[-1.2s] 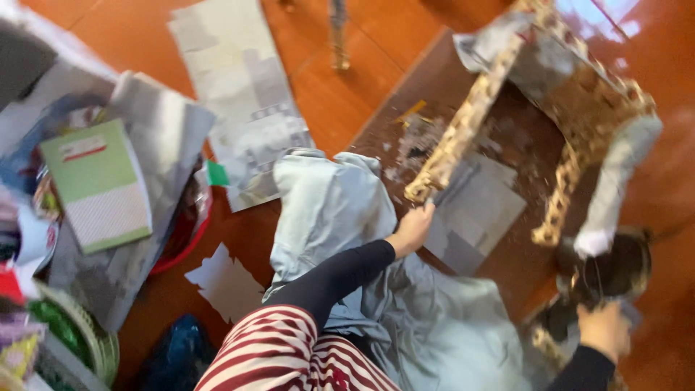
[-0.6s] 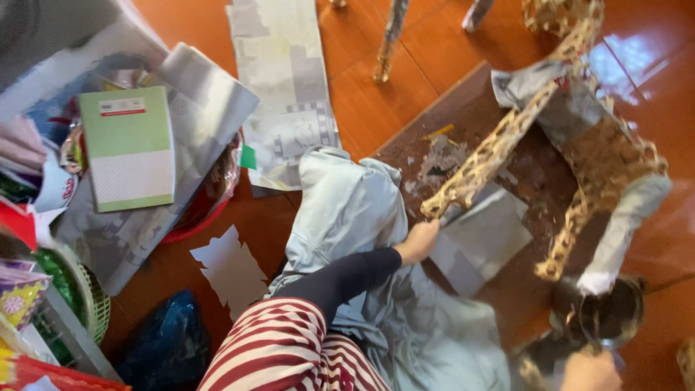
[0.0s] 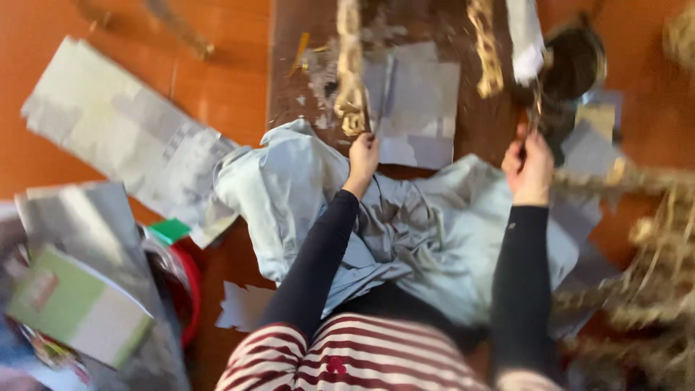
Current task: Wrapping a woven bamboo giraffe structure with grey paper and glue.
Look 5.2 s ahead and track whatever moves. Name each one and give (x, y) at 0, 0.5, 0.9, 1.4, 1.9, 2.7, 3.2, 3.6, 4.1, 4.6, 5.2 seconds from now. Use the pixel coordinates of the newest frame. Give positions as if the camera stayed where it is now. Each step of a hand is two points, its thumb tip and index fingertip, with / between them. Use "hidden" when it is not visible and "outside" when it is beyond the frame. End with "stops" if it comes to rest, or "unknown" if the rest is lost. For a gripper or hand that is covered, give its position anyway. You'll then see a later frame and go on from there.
grey paper sheet: (418, 112) (418, 112) (418, 112) (418, 112) (418, 112) (418, 112) (418, 112) (418, 112) (418, 112) (419, 93) (438, 86)
thin glue brush: (535, 109) (439, 144) (403, 113) (434, 177) (453, 183) (411, 154) (457, 165) (499, 73) (536, 92) (546, 82) (546, 82)
left hand: (376, 138)/(372, 136) (377, 138)/(378, 136) (378, 137)/(383, 140) (379, 140)/(382, 136) (373, 139)/(377, 135) (373, 136)/(377, 137) (373, 142)/(375, 141) (382, 146)/(373, 138) (389, 141)/(371, 138) (383, 146)/(370, 143) (394, 138)/(392, 130)
right hand: (532, 135)/(523, 131) (458, 180)/(452, 158) (412, 159)/(412, 133) (443, 217)/(439, 196) (462, 218)/(458, 198) (424, 197)/(418, 175) (466, 205)/(466, 191) (483, 104)/(497, 83) (503, 129)/(513, 111) (428, 124)/(424, 110) (460, 109)/(458, 97)

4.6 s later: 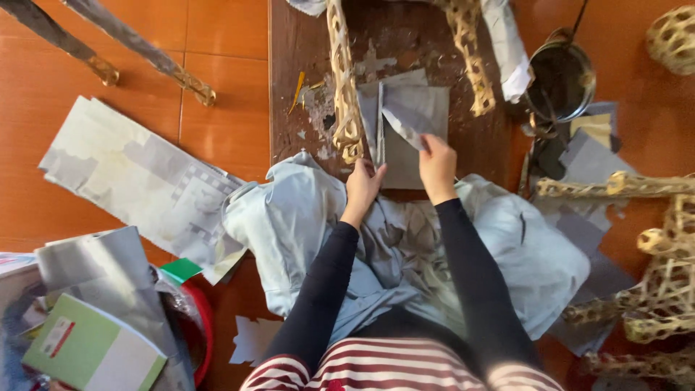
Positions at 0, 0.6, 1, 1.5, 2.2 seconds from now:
woven bamboo giraffe frame: (407, 11) (407, 11) outside outside (332, 16)
grey paper sheet: (413, 114) (427, 107) (424, 191) (435, 214) (356, 118)
left hand: (382, 168)/(369, 166) (393, 161)/(391, 154) (343, 60)/(361, 65) (412, 126)/(415, 109) (303, 63)/(299, 55)
right hand: (425, 146)/(421, 133) (457, 134)/(454, 123) (459, 195)/(459, 183) (412, 155)/(405, 147) (308, 51)/(320, 50)

